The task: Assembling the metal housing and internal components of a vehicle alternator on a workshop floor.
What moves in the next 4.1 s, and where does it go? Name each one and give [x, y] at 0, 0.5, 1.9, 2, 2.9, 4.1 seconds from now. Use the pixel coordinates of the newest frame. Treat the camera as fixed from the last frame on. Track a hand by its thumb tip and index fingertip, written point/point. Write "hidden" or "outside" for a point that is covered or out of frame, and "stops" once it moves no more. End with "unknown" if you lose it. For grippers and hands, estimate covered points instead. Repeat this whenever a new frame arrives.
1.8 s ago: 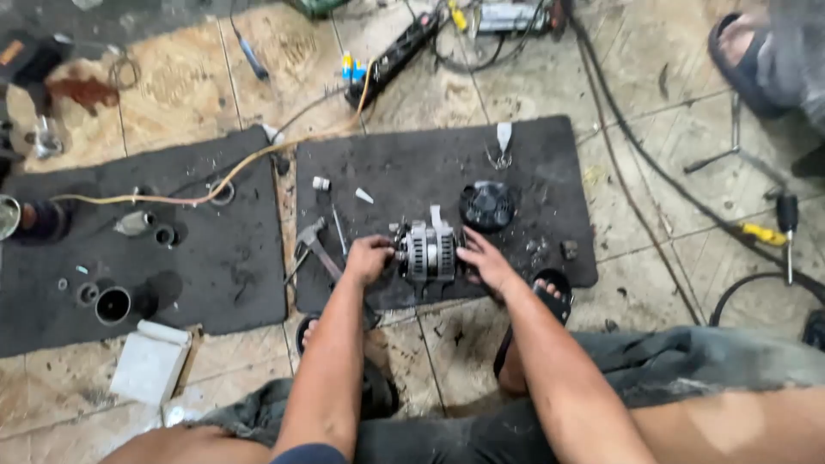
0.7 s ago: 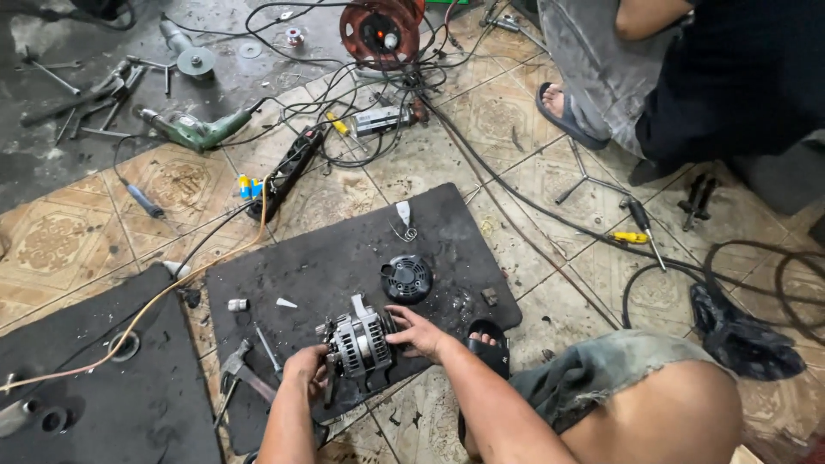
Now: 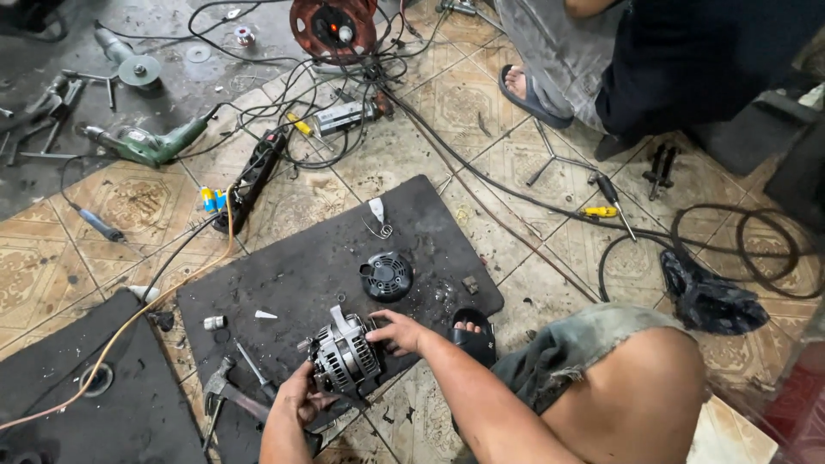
left hand: [309, 363]/[318, 379] [311, 361]/[324, 369] [304, 373]/[315, 383] [303, 375]/[310, 388] [329, 372]/[329, 382] [325, 365]/[325, 375]
right hand: [372, 337]/[369, 316] [376, 329]/[372, 319] [378, 340]/[374, 318] [376, 332]/[381, 326] [380, 339]/[381, 315] [345, 329]/[363, 313]

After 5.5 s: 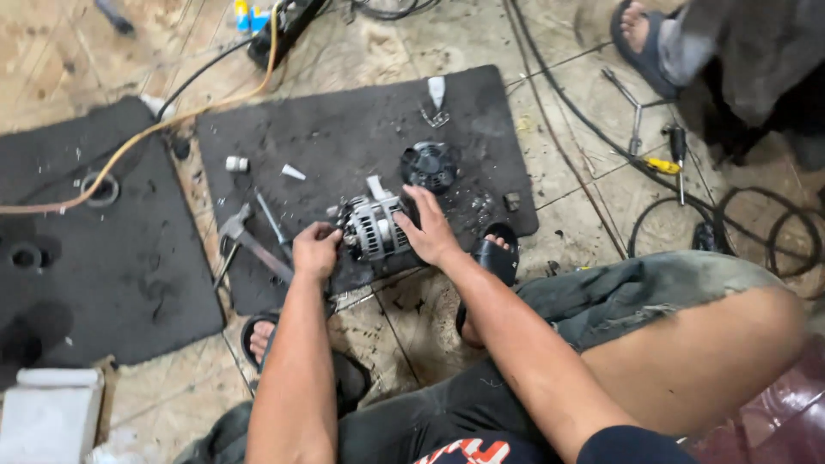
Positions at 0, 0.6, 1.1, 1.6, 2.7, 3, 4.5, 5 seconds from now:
silver vehicle alternator: [376, 226] [373, 229] [367, 231] [360, 238] [360, 245] stops
left hand: [341, 235]/[337, 230] [327, 242]/[338, 240] [335, 236]/[327, 240] [317, 236]/[322, 240] [305, 244]/[320, 248] [315, 243]/[321, 248] [324, 233]/[331, 239] [327, 244]/[334, 248]
right hand: [396, 217]/[403, 188] [406, 205]/[403, 191] [400, 206]/[397, 194] [398, 208]/[386, 207] [400, 232]/[392, 211] [399, 232]/[390, 212] [395, 224]/[395, 199] [392, 222]/[394, 200]

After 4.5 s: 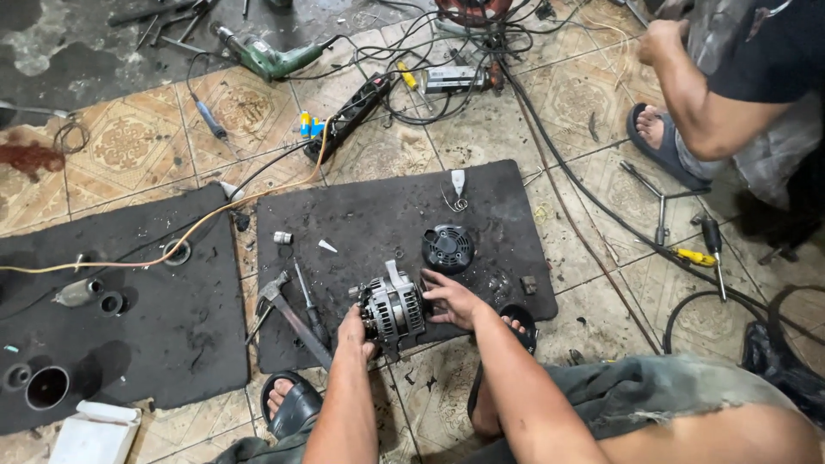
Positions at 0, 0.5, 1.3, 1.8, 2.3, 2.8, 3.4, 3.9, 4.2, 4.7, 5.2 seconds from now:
left hand: [361, 298]/[367, 305] [362, 308]/[368, 313] [362, 302]/[369, 306] [364, 302]/[371, 308] [369, 306]/[372, 310] [355, 309]/[366, 309] [353, 313]/[365, 315] [348, 311]/[361, 313] [346, 314]/[357, 319] [347, 314]/[361, 315] [347, 317]/[355, 325]
right hand: [420, 291]/[423, 269] [417, 288]/[423, 270] [435, 272]/[434, 313] [417, 274]/[424, 282] [413, 278]/[427, 277] [424, 279]/[415, 269] [417, 274]/[424, 271] [427, 271]/[428, 305] [441, 253]/[426, 281] [438, 266]/[429, 311] [433, 269]/[422, 277]

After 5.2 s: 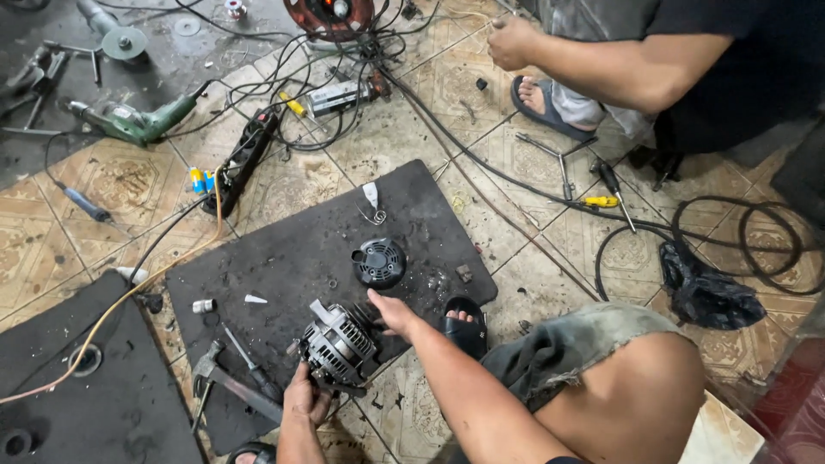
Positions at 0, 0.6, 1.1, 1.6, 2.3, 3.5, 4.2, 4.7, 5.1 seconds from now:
silver vehicle alternator: [338, 344] [336, 339] [342, 344] [351, 342] [358, 346] [357, 350] [367, 339] [365, 337] [359, 340]
left hand: [302, 362]/[314, 368] [303, 355]/[319, 351] [315, 358]/[331, 354] [325, 361]/[329, 362] [331, 363]/[335, 362] [336, 371]/[326, 360] [332, 355]/[331, 358] [342, 362]/[338, 356] [330, 365]/[329, 365]
right hand: [371, 291]/[365, 300] [366, 291]/[378, 328] [360, 295]/[356, 318] [384, 285]/[389, 321] [385, 291]/[395, 328] [355, 314]/[354, 310] [378, 310]/[367, 301] [372, 310]/[378, 300] [379, 318]/[361, 301]

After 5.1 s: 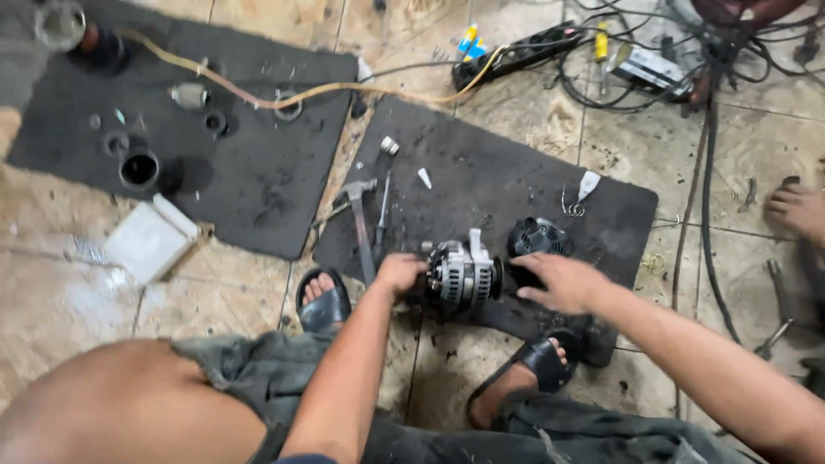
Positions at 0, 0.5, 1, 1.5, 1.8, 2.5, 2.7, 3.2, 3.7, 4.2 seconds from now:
left hand: [428, 269]/[425, 267] [415, 269]/[415, 265] [419, 257]/[427, 254] [418, 253]/[435, 253] [422, 245]/[421, 250] [423, 243]/[427, 250] [426, 244]/[428, 249] [423, 243]/[427, 248] [423, 245]/[429, 250] [424, 240]/[430, 254]
right hand: [524, 290]/[517, 259] [497, 304]/[496, 263] [498, 265]/[488, 247] [500, 276]/[496, 244] [501, 254]/[484, 266] [510, 262]/[504, 255] [501, 279]/[499, 250] [508, 267]/[505, 258] [518, 251]/[496, 292] [493, 281]/[500, 250]

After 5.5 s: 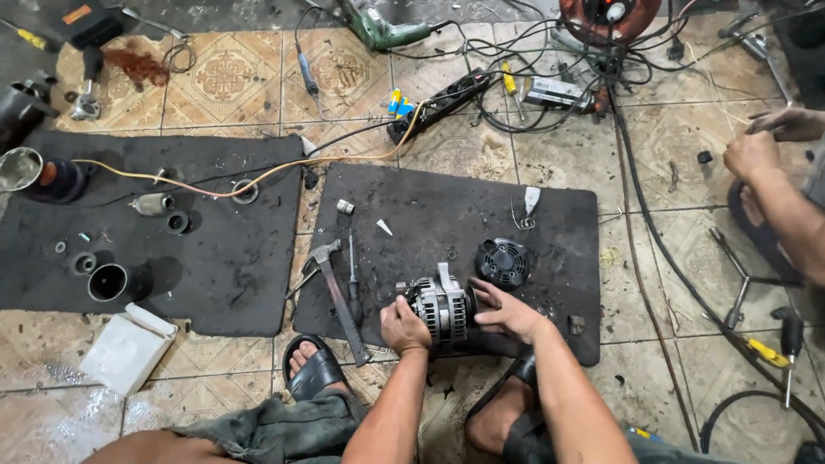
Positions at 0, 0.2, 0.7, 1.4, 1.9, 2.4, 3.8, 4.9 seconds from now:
silver vehicle alternator: [438, 311] [437, 312] [438, 314] [442, 317] [444, 320] [446, 322] [454, 321] [443, 317]
left hand: [399, 296]/[410, 307] [399, 297]/[408, 307] [397, 301]/[408, 310] [400, 303]/[409, 315] [403, 308]/[413, 322] [404, 314]/[407, 322] [422, 319]/[423, 318] [409, 304]/[415, 320]
right hand: [470, 321]/[473, 281] [469, 301]/[470, 298] [467, 325]/[466, 290] [470, 328]/[470, 300] [487, 288]/[491, 307] [472, 321]/[471, 297] [478, 341]/[482, 293] [474, 326]/[477, 297]

